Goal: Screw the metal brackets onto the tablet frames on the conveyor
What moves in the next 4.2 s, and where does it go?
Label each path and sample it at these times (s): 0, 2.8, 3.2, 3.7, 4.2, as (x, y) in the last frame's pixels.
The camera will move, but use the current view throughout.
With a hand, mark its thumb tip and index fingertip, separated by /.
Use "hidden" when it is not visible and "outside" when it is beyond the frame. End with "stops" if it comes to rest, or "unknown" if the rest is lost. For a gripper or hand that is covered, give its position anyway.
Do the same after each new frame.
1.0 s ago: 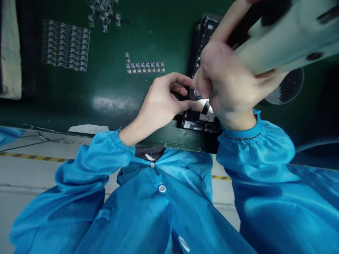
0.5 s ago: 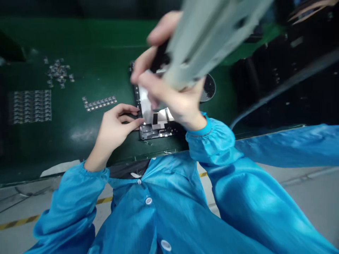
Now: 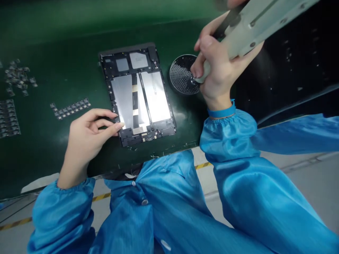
pale green electric screwdriver: (257, 27) outside outside outside outside
black tablet frame with silver panels: (138, 95) (102, 50) outside stops
black tablet frame with silver panels: hidden outside outside (155, 5) (137, 93)
left hand: (124, 125)/(116, 116) (128, 95)/(133, 81) (172, 27)/outside (136, 45)/(129, 18) (111, 132)/(93, 98)
right hand: (215, 35)/(226, 6) outside (227, 11)/outside (233, 16)/(242, 1) (216, 16)/outside

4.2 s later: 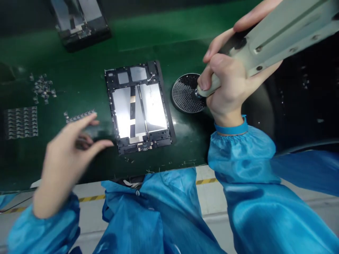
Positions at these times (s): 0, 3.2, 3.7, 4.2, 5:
pale green electric screwdriver: (281, 39) (50, 132) (83, 114) (66, 100) (274, 28)
black tablet frame with silver panels: (139, 107) (118, 120) (115, 121) (106, 134) (127, 110)
left hand: (111, 142)/(98, 111) (133, 130)/(124, 117) (134, 131)/(126, 119) (126, 134)/(118, 129) (124, 134)/(123, 121)

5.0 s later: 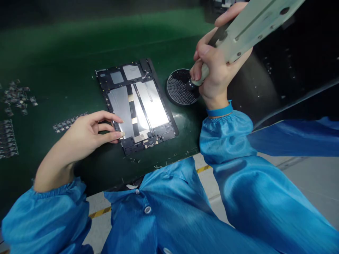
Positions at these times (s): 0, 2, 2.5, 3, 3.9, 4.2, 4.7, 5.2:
pale green electric screwdriver: (252, 27) (106, 126) (96, 119) (86, 113) (282, 12) (278, 13) (262, 23) (250, 24)
black tablet frame with silver panels: (137, 107) (92, 136) (89, 140) (105, 133) outside stops
black tablet frame with silver panels: hidden hidden hidden hidden (162, 4) (164, 5) (142, 103) (140, 106)
left hand: (126, 135)/(121, 123) (127, 132)/(134, 120) (127, 131)/(132, 124) (120, 127)/(115, 129) unknown
right hand: (201, 47)/(216, 27) (36, 140)/(61, 105) unknown

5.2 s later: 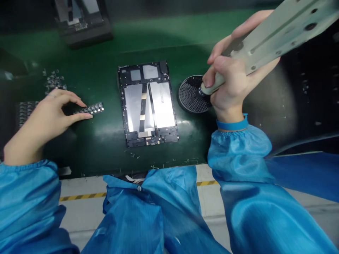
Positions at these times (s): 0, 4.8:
black tablet frame with silver panels: (148, 104) (134, 107)
left hand: (94, 115)/(87, 109) (138, 126)/(131, 118)

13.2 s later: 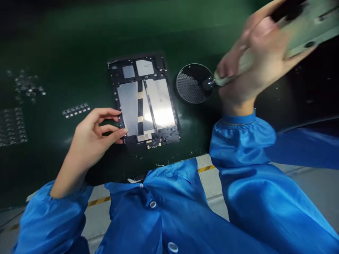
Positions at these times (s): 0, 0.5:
pale green electric screwdriver: (297, 34) (305, 17)
left hand: (127, 132)/(119, 114) (129, 131)/(128, 117)
right hand: (273, 16)/outside (240, 22)/(258, 9)

